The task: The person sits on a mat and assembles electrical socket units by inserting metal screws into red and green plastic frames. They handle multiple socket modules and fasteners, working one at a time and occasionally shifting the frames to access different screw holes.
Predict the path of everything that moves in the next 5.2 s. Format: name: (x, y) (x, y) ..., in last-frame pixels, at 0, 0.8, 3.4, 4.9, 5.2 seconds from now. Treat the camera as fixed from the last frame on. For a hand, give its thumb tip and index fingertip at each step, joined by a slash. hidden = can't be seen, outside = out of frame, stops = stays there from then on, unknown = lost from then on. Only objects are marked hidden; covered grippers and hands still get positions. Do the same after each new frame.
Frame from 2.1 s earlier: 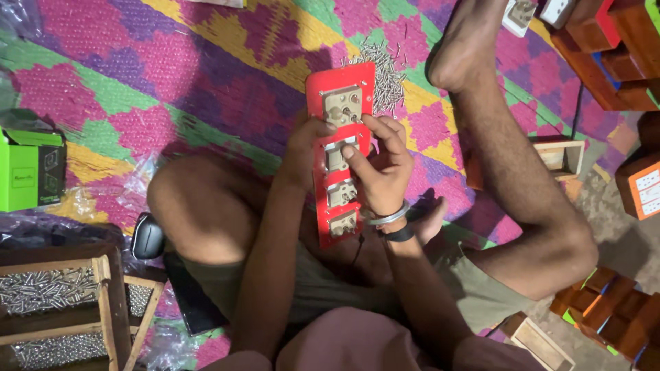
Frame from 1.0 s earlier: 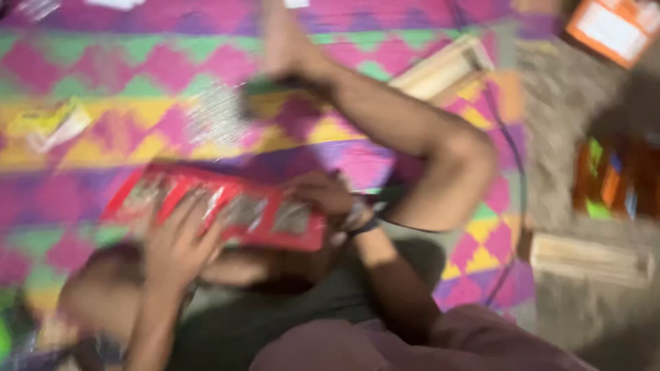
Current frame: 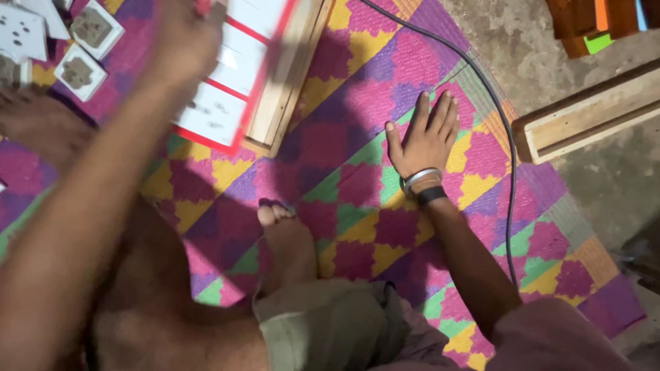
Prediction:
red frame with white sockets: (182, 142) (270, 57) hidden hidden hidden
right hand: (388, 128)/(427, 100) (369, 115)/(398, 83) (193, 93)/(187, 39) (362, 83)/(389, 55) (370, 77)/(391, 50)

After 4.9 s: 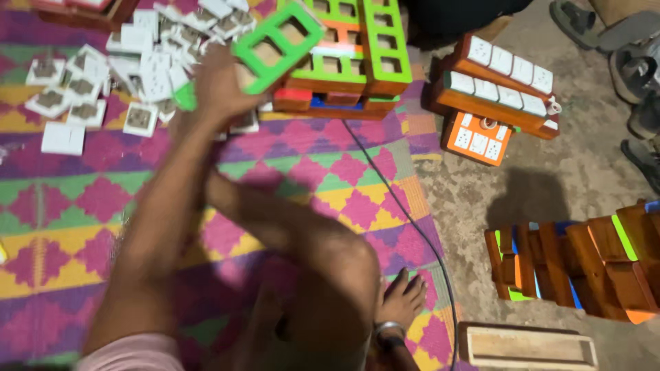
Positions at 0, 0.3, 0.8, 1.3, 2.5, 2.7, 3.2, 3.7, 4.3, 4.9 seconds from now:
green four-slot plastic frame: (253, 59) (57, 171) outside (154, 231) outside outside (23, 198) (67, 207) (66, 247) (69, 223)
long wooden box: (270, 87) (118, 169) (60, 281) outside stops
white socket module: hidden hidden hidden hidden (104, 107) (78, 143) (51, 238) (61, 236) stops
small bunch of metal screws: hidden hidden hidden hidden hidden hidden hidden hidden (152, 223) (173, 218)
left hand: (271, 93)/(234, 46) (92, 206)/(19, 157) (56, 320)/outside (147, 269)/(94, 219) outside outside outside/(7, 202) (29, 239)/(61, 203) (53, 239)/(61, 226) (42, 236)/(54, 226)
right hand: (383, 282)/(410, 273) (389, 280)/(412, 270) (418, 248)/(437, 242) (224, 197)/(225, 183) (108, 110)/(105, 90) (88, 154)/(81, 126) (60, 240)/(66, 224) (75, 234)/(90, 230) (144, 223)/(149, 212) (174, 216)/(178, 219)

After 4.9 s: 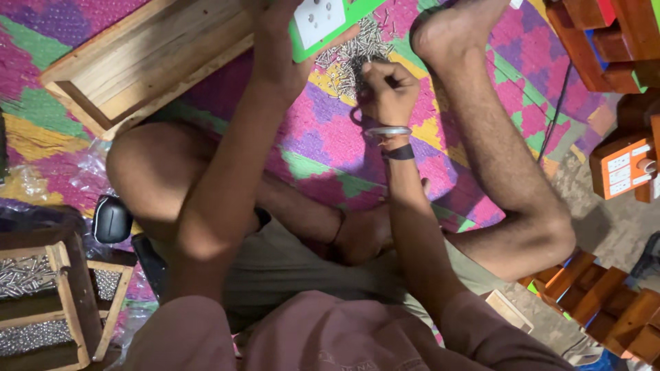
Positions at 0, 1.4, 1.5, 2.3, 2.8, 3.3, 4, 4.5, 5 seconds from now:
green four-slot plastic frame: (356, 10) outside outside outside outside outside outside outside outside
white socket module: (320, 18) (303, 1) outside (323, 5) (327, 8) (330, 10) (318, 8) (315, 11) (304, 7)
small bunch of metal screws: (367, 68) (385, 52) (384, 52) (378, 48) (374, 45) (375, 45) (328, 58) (332, 54) (370, 81)
left hand: outside outside outside outside outside (322, 6)/outside outside (296, 0)/(344, 5) outside
right hand: (371, 67)/(371, 74) (390, 49)/(385, 41) (395, 53)/(388, 42) (368, 38)/(364, 33) (359, 33)/(357, 30) (356, 30)/(358, 35) (339, 58)/(328, 47) (327, 52)/(325, 68) (370, 79)/(364, 66)

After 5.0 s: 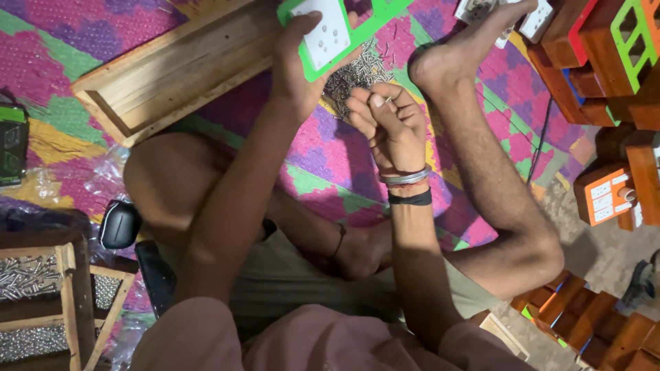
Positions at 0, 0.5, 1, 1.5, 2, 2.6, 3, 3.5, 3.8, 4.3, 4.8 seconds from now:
green four-slot plastic frame: (377, 12) (378, 11) (402, 8) (421, 7) (371, 7) (391, 25) (408, 21) (418, 28) (411, 31) (403, 34) (413, 100)
white socket module: (323, 33) (327, 32) (343, 39) (356, 53) (323, 29) (338, 48) (348, 41) (341, 62) (335, 64) (327, 68) (357, 109)
small bunch of metal screws: (379, 101) (370, 109) (380, 34) (385, 36) (386, 79) hidden hidden hidden hidden hidden hidden
left hand: (312, 21)/(333, 6) (317, 22)/(335, 2) (335, 29)/outside (352, 46)/(379, 2) (306, 12)/outside (328, 15)/outside (316, 10)/(363, 4) (332, 26)/(373, 22) (323, 21)/(357, 18) (318, 29)/(343, 22) (340, 79)/(361, 84)
right hand: (380, 99)/(374, 88) (384, 90)/(376, 88) (392, 39)/(386, 25) (387, 29)/(393, 29) (387, 77)/(381, 53) (378, 68)/(369, 56) (388, 53)/(380, 41) (353, 42)/(350, 37) (340, 36)/(355, 33) (346, 41)/(353, 42) (419, 114)/(412, 104)

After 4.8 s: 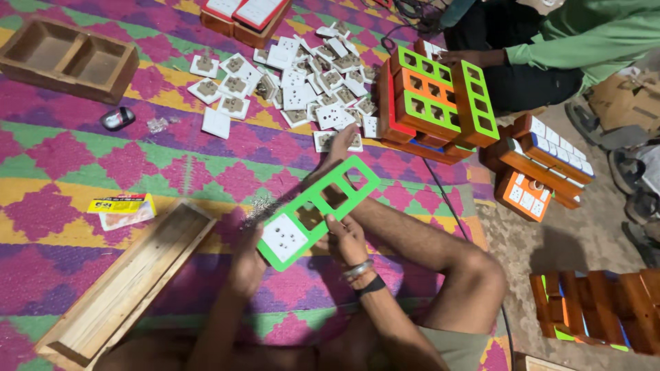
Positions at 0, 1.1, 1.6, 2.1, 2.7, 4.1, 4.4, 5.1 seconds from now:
green four-slot plastic frame: (319, 211) (335, 218) (341, 208) (331, 214) (345, 208) (324, 213) (287, 206) (265, 214)
white socket module: (284, 238) (302, 255) (300, 244) (294, 264) (304, 243) (302, 247) (284, 237) (259, 232)
left hand: (258, 227)/(278, 221) (273, 255)/(277, 252) (279, 244)/(278, 241) (281, 246)/(274, 243) (303, 252)/(291, 220) (310, 256)/(305, 232) (260, 236)/(280, 225) (233, 235)/(257, 223)
right hand: (329, 217)/(323, 212) (342, 229)/(340, 229) (342, 228)/(339, 224) (331, 236)/(334, 225) (344, 220)/(347, 225) (328, 209)/(330, 212) (289, 187)/(287, 191) (318, 229)/(318, 222)

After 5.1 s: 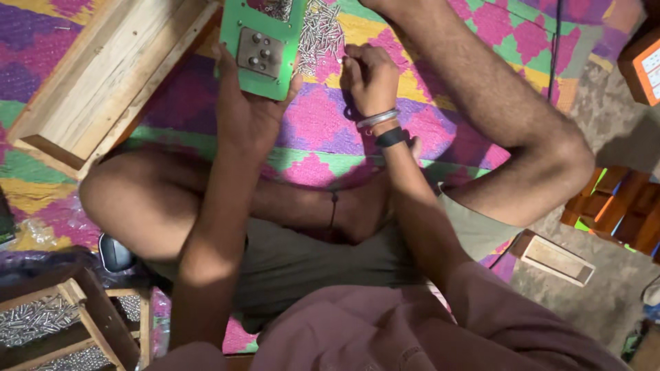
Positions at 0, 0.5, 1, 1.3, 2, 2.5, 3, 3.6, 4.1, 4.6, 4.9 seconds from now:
green four-slot plastic frame: (270, 23) (288, 13) (284, 15) (278, 23) (300, 18) (299, 9) (291, 5) (302, 6) (307, 10) (299, 6) (299, 3)
white socket module: (260, 54) (279, 59) (273, 59) (268, 64) (284, 74) (283, 70) (277, 63) (286, 71) (291, 74) (282, 68) (282, 69)
left hand: (216, 51)/(256, 36) (241, 54)/(270, 39) (238, 56)/(269, 42) (233, 58)/(268, 43) (248, 62)/(287, 55) (241, 67)/(277, 54) (232, 60)/(268, 48) (246, 62)/(279, 51) (257, 62)/(285, 44) (237, 63)/(273, 50) (241, 64)/(278, 55)
right hand: (348, 63)/(349, 53) (344, 55)/(344, 54) (353, 62)/(350, 58) (349, 59)/(352, 54) (327, 65)/(322, 63) (314, 70)/(314, 61) (314, 82)/(312, 66) (316, 70)/(315, 69) (325, 65)/(320, 65) (314, 84)/(314, 67) (316, 88)/(315, 61)

